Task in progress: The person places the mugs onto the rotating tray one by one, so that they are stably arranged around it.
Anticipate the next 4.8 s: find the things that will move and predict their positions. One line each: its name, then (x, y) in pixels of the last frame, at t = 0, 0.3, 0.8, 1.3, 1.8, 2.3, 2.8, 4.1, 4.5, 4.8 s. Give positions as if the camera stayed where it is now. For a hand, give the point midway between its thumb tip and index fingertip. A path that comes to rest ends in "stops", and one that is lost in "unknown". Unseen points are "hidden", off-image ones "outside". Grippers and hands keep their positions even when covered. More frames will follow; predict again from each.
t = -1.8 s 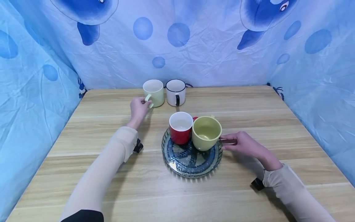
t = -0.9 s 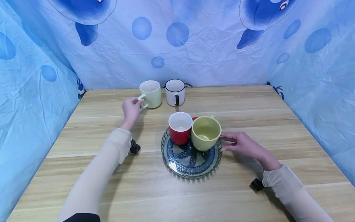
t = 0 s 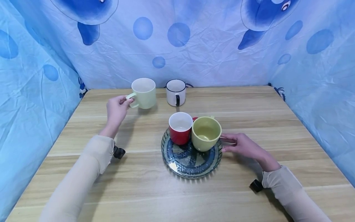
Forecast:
pale green mug: (144, 93) (145, 96) (146, 101) (148, 108) (152, 115) (154, 122) (157, 130) (176, 144) (178, 146) (180, 148)
left hand: (128, 98) (126, 100) (123, 104) (124, 110) (127, 115) (129, 120) (132, 127) (150, 138) (152, 139) (154, 140)

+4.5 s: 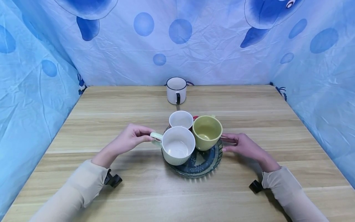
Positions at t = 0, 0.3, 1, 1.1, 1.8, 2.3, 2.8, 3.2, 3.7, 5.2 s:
pale green mug: (178, 146) (180, 147) (180, 149) (180, 148) (180, 149) (180, 149) (179, 147) (178, 145) (177, 143) (175, 136)
red mug with white inside: (181, 121) (181, 121) (181, 121) (181, 121) (181, 121) (181, 121) (186, 119) (187, 119) stops
left hand: (151, 138) (154, 139) (156, 139) (156, 139) (161, 134) (162, 134) (162, 130) (163, 127) (165, 124) (157, 99)

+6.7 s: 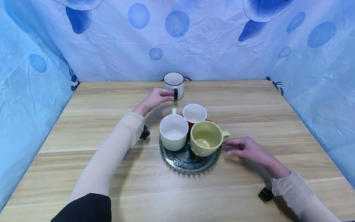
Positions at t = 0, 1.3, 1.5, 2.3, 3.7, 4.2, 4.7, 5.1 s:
white mug with black rim: (174, 86) (176, 88) (175, 89) (175, 90) (166, 92) (158, 93) (153, 95) (150, 96)
yellow-green mug: (206, 138) (206, 139) (206, 139) (206, 139) (204, 141) (202, 143) stops
red mug with white inside: (195, 115) (195, 115) (195, 115) (195, 115) (199, 116) (203, 119) (204, 119) (206, 121)
left hand: (170, 95) (167, 96) (163, 94) (160, 91) (147, 90) (138, 91) (132, 93) (128, 94)
right hand: (222, 150) (222, 149) (222, 147) (220, 145) (220, 143) (219, 140) (218, 141) (219, 143)

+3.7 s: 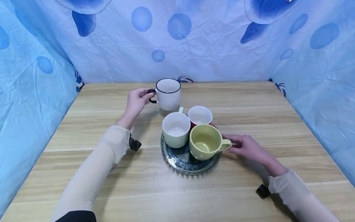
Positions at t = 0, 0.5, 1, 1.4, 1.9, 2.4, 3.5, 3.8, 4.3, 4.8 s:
white mug with black rim: (168, 94) (160, 95) (155, 96) (152, 97) (149, 101) (148, 108) (159, 130) (162, 134) (166, 138) (170, 140)
red mug with white inside: (200, 117) (205, 120) (205, 121) (208, 123) stops
left hand: (150, 92) (140, 93) (135, 94) (131, 96) (127, 101) (125, 107) (134, 124) (137, 126) (143, 130) (147, 131)

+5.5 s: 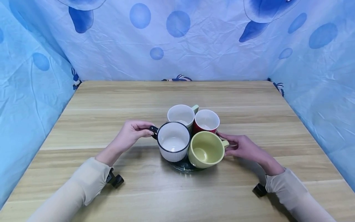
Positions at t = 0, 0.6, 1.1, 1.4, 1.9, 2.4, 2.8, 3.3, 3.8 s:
left hand: (150, 130) (151, 132) (152, 132) (155, 137) (156, 140) stops

